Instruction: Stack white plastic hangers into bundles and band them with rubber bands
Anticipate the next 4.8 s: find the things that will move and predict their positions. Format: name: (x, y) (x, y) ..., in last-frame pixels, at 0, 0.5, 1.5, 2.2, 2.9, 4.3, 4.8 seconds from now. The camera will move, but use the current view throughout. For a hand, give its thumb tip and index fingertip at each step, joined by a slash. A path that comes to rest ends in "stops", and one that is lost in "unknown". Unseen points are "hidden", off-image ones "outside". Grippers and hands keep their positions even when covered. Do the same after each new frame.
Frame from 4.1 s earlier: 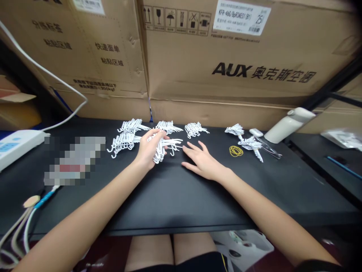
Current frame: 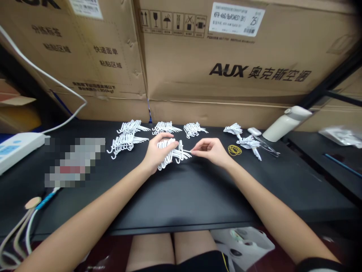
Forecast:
bundle of white plastic hangers: (167, 153) (172, 155) (179, 160) stops
left hand: (179, 143)/(174, 138) (179, 142)/(175, 141) (192, 163)/(188, 146) (186, 163)/(185, 156) (184, 168)/(185, 160) (184, 168)/(187, 157) (188, 171)/(189, 158)
right hand: (192, 154)/(195, 151) (191, 152)/(194, 149) (186, 164)/(191, 170) (189, 164)/(188, 163) (188, 169)/(189, 159) (191, 167)/(184, 156) (187, 168)/(184, 158)

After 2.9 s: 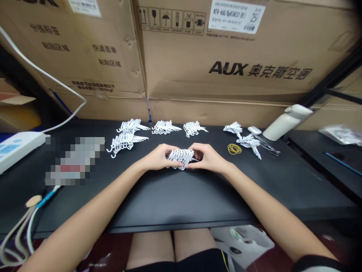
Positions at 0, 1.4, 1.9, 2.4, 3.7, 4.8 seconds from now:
bundle of white plastic hangers: (181, 158) (181, 159) (180, 158) (175, 154) (188, 166) (180, 158)
left hand: (183, 166)/(184, 159) (183, 167)/(187, 156) (187, 169)/(188, 157) (185, 152)/(186, 148) (199, 170)/(203, 150) (190, 157)/(190, 154)
right hand: (187, 168)/(188, 157) (190, 166)/(183, 155) (186, 167)/(183, 156) (184, 160)/(187, 146) (201, 173)/(199, 174) (191, 164)/(191, 167)

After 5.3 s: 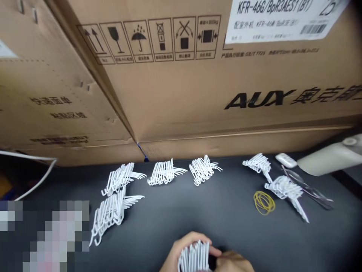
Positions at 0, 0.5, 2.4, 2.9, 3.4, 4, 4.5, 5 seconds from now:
bundle of white plastic hangers: (195, 259) (197, 271) outside outside (189, 258) outside outside outside
left hand: outside/(209, 245) outside/(210, 242) outside outside (198, 240)/(197, 234) outside/(212, 258) outside/(211, 262) outside/(211, 264)

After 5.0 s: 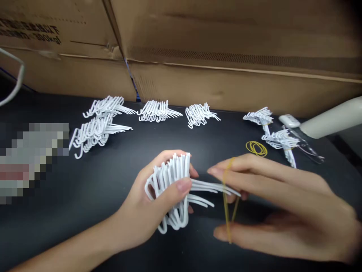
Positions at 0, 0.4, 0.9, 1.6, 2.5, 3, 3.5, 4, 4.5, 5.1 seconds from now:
bundle of white plastic hangers: (173, 189) (167, 184) (151, 180) (159, 171) (163, 173) (161, 172) (161, 176) (173, 186) (173, 184) (174, 189)
yellow rubber band: (230, 200) (189, 178) (179, 182) (177, 186) (179, 182) (175, 178) (185, 176) (192, 177) (195, 174) (201, 200)
left hand: (199, 181)/(189, 162) (186, 181)/(173, 159) (174, 171)/(153, 150) (172, 151)/(172, 159) (178, 156)/(173, 152) (171, 152)/(175, 159) (170, 153)/(174, 167) (189, 171)/(198, 169) (191, 171)/(195, 159) (192, 173)/(192, 173)
right hand: (222, 229)/(207, 184) (182, 198)/(198, 176) (179, 206)/(187, 200) (187, 225)/(168, 224) (184, 216)/(183, 221) (189, 194)/(191, 196) (207, 152)/(211, 165) (197, 149)/(209, 167) (201, 150)/(207, 164) (226, 234)/(228, 228)

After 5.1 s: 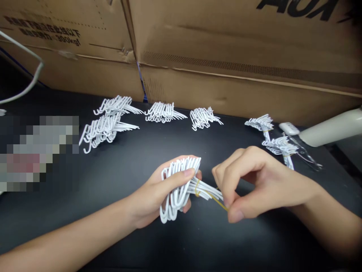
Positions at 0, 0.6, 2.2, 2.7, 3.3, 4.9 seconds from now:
bundle of white plastic hangers: (181, 184) (183, 186) (198, 195) (199, 191) (194, 178) (215, 197)
yellow rubber band: (208, 193) (208, 205) (187, 192) (183, 191) hidden (213, 195)
left hand: (200, 169)/(197, 171) (202, 173)/(201, 174) (207, 216)/(199, 171) (207, 206)/(198, 185) (210, 193)/(198, 173) (213, 234)/(225, 170)
right hand: (231, 223)/(233, 218) (234, 231)/(226, 238) (185, 210)/(188, 192) (190, 202)/(183, 192) (222, 190)/(214, 170) (242, 214)/(236, 209)

